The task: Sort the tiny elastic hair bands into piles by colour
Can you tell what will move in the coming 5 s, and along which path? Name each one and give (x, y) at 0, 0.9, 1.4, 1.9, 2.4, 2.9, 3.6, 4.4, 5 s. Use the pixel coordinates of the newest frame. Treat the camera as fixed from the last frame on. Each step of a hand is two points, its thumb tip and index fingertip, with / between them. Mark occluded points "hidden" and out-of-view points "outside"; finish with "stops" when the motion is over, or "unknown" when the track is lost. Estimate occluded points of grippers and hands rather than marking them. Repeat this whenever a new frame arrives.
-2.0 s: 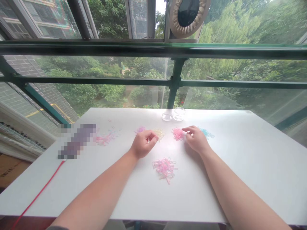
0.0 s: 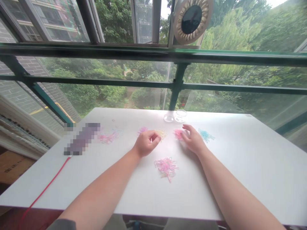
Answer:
tiny yellow elastic hair band: hidden hidden hidden (168, 148) (167, 148) (168, 148) (168, 142) stops
left hand: (160, 138)/(159, 142) (164, 154)/(169, 156) (164, 158)/(172, 161) (167, 152)/(168, 150) (165, 150)/(166, 150) (165, 148)/(165, 149) (163, 143)/(163, 144) (166, 144)/(166, 145) (166, 145)/(166, 147)
right hand: (182, 133)/(182, 126) (181, 162)/(180, 164) (182, 156)/(182, 157) (171, 150)/(172, 150) (167, 150)/(170, 150) (170, 148)/(171, 149) (173, 143)/(174, 145) (171, 146)/(171, 145) (169, 146)/(170, 147)

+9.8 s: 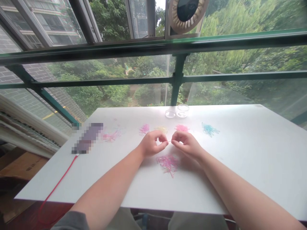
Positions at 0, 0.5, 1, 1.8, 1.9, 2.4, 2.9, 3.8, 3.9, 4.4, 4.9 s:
tiny yellow elastic hair band: (170, 142) (169, 142) (169, 141) (162, 136) (161, 137) (161, 136) (162, 132) hidden hidden hidden hidden
left hand: (166, 143)/(166, 144) (165, 143)/(166, 144) (165, 143)/(166, 144) (160, 137)/(161, 139) (159, 137)/(160, 138) (159, 138)/(160, 139) (160, 133)/(162, 133) (158, 156)/(163, 157) (159, 155)/(164, 157) (168, 155)/(172, 156) (167, 149)/(168, 150)
right hand: (172, 143)/(174, 144) (173, 143)/(173, 143) (172, 142)/(174, 143) (177, 142)/(176, 143) (178, 144)/(176, 145) (178, 152)/(175, 154) (178, 152)/(176, 154) (180, 159)/(179, 160) (180, 159)/(180, 160) (177, 152)/(178, 154) (174, 149)/(174, 151)

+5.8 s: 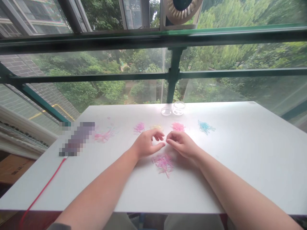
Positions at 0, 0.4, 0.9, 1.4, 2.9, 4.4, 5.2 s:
right hand: (167, 141)/(169, 144) (167, 141)/(169, 144) (166, 144)/(168, 143) (167, 144)/(167, 143) (168, 143)/(168, 141) (173, 137)/(175, 140) (169, 142)/(169, 143)

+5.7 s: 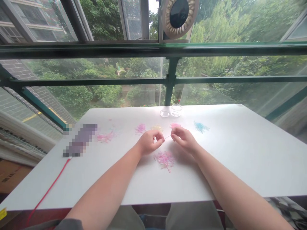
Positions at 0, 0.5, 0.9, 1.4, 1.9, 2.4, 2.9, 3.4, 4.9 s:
tiny blue elastic hair band: (168, 137) (170, 134) (171, 134) (207, 128) (204, 127) hidden hidden hidden hidden
left hand: (163, 140)/(163, 141) (163, 140)/(163, 139) (162, 140)/(162, 141) (161, 142)/(161, 143) (161, 143)/(161, 144) (161, 141)/(161, 142) (162, 145)/(165, 144) (164, 146)/(167, 146) (162, 138)/(162, 138)
right hand: (172, 136)/(173, 138) (172, 136)/(173, 137) (172, 136)/(173, 136) (210, 125)/(209, 127) (206, 127)/(204, 128) (217, 123)/(211, 124) (183, 154)/(181, 153) (180, 156)/(178, 158) (163, 141)/(164, 140)

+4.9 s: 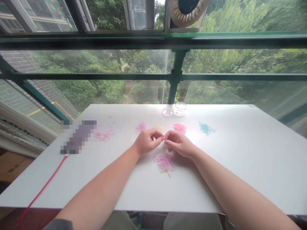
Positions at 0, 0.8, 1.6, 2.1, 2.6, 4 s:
right hand: (164, 142)/(166, 142) (166, 139)/(168, 140) (166, 141)/(168, 141) (167, 139)/(169, 139) (168, 139)/(170, 140) (169, 135)/(172, 137)

